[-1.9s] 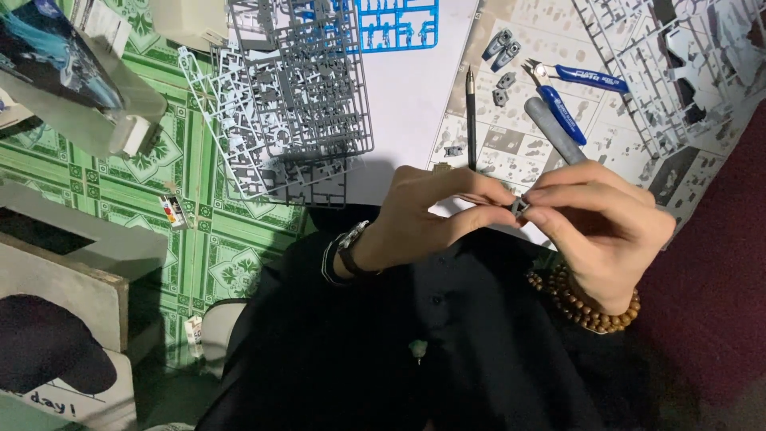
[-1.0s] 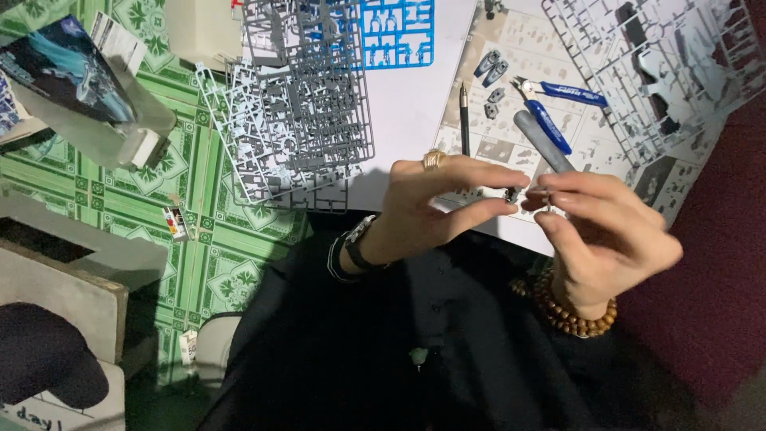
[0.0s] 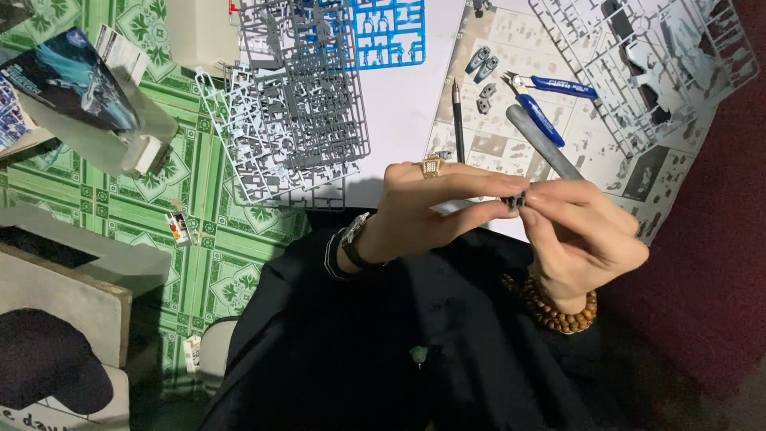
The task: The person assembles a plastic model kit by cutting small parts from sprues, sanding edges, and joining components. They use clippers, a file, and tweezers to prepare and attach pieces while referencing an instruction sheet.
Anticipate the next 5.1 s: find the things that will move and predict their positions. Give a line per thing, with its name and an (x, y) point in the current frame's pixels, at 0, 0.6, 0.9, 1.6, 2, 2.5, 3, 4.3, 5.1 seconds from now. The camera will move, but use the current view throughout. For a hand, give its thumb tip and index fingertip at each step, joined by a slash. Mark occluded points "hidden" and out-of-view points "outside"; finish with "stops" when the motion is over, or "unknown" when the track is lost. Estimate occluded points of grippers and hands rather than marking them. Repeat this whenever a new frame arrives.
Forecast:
small dark gray model joint piece: (515, 201) (521, 205) (518, 203) (510, 228) (490, 204) (451, 234) (454, 224) (468, 231) hidden
left hand: (505, 212)/(512, 188) (515, 221)/(525, 188) (510, 220)/(513, 191) (502, 238)/(505, 219) (479, 213)/(478, 200) (448, 235)/(438, 228) (450, 224)/(442, 219) (474, 239)/(469, 225) (437, 237)/(436, 207)
right hand: (524, 200)/(535, 192) (526, 209)/(535, 195) (518, 213)/(531, 198) (515, 229)/(529, 218) (491, 206)/(497, 196) (450, 235)/(448, 231) (453, 229)/(453, 217) (478, 232)/(486, 224) (447, 239)/(446, 223)

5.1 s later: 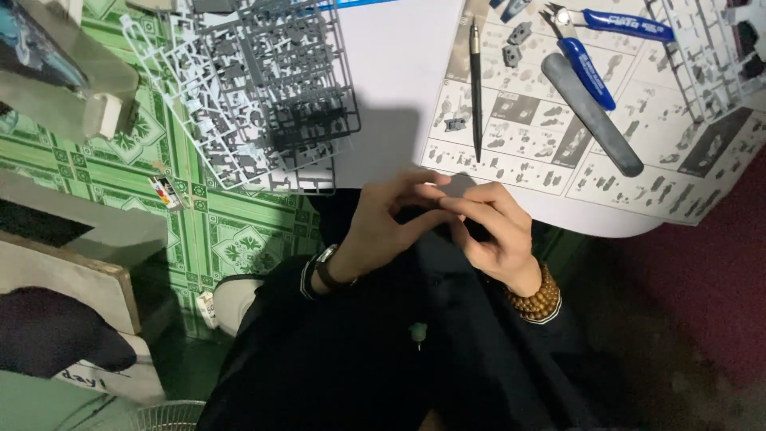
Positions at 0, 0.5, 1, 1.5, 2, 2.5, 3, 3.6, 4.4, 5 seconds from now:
small dark gray model joint piece: hidden hidden (430, 157) (417, 130) (435, 143) (453, 155) (428, 181) (432, 148) (441, 130) (426, 147)
small gray ribbed model subassembly: (455, 123) (455, 123) (455, 123) (455, 123) (457, 124) (474, 158) (512, 169) (537, 116) (514, 110) (514, 112)
black pen-style hobby knife: (476, 91) (476, 91) (476, 91) (476, 91) (476, 91) (476, 91) (476, 91) (476, 91) (476, 91) (460, 88)
left hand: (442, 215)/(441, 179) (445, 217)/(444, 193) (426, 164)/(426, 152) (418, 139)/(418, 122) (442, 138)/(454, 116) (456, 162)/(453, 147) (424, 188)/(425, 170) (435, 156)/(435, 136) (441, 134)/(438, 119) (419, 152)/(430, 137)
right hand: (454, 215)/(452, 199) (447, 211)/(453, 202) (474, 216)/(475, 206) (486, 199)/(490, 194) (476, 161)/(482, 149) (492, 161)/(500, 140) (526, 174)/(529, 162) (549, 119)/(548, 111) (537, 119)/(536, 108) (448, 170)/(456, 150)

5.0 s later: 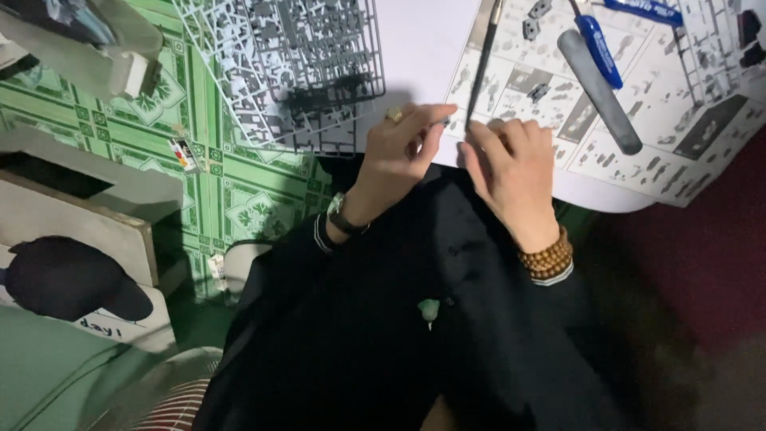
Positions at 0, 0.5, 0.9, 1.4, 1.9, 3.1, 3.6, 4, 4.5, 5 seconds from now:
small dark gray model joint piece: (445, 122) (451, 115) (462, 137) (469, 140) (497, 131) (493, 164) (487, 161) (496, 158) (486, 153) (487, 153)
gray angular model armor piece: (530, 30) (530, 30) (528, 43) (525, 60) (531, 123) (505, 165) (499, 166) (505, 166) (519, 160) (517, 160)
left hand: (438, 127)/(450, 111) (450, 122)/(459, 98) (461, 142)/(476, 131) (463, 151)/(478, 134) (501, 147)/(511, 124) (489, 176)/(494, 156) (481, 173)/(489, 151) (486, 173)/(495, 147) (479, 164)/(487, 143) (479, 165)/(489, 142)
right hand: (466, 146)/(475, 126) (536, 82)/(544, 69) (537, 70)/(540, 54) (539, 89)/(537, 70) (523, 141)/(548, 124) (503, 176)/(501, 167) (507, 176)/(503, 170) (514, 173)/(508, 168) (529, 173)/(527, 164) (519, 174)/(524, 161)

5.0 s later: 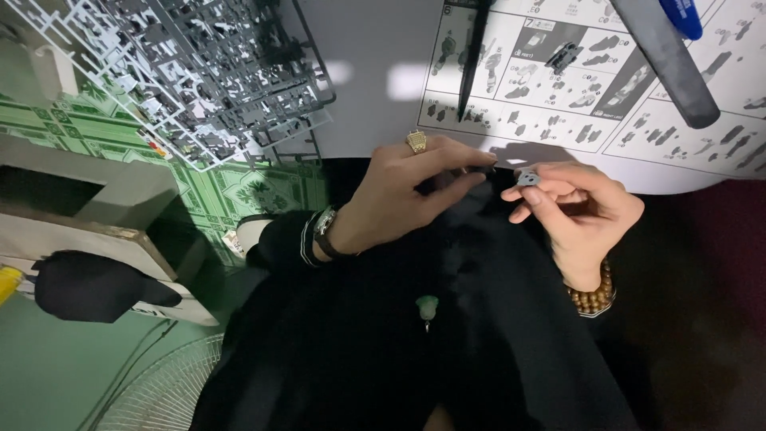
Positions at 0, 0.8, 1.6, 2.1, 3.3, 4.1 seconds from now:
small dark gray model joint piece: (486, 169) (504, 188) (493, 195) (487, 195) hidden hidden
gray angular model armor piece: (528, 178) (519, 187) (505, 195) (498, 195) hidden (593, 15)
left hand: (475, 183)/(488, 156) (490, 197)/(508, 172) (482, 203)/(492, 184) (477, 203)/(488, 181) (497, 66)/(517, 48) (532, 95)/(552, 64)
right hand: (532, 183)/(540, 164) (526, 193)/(530, 178) (510, 198)/(516, 182) (501, 201)/(512, 182) (571, 119)/(580, 95) (615, 28)/(621, 1)

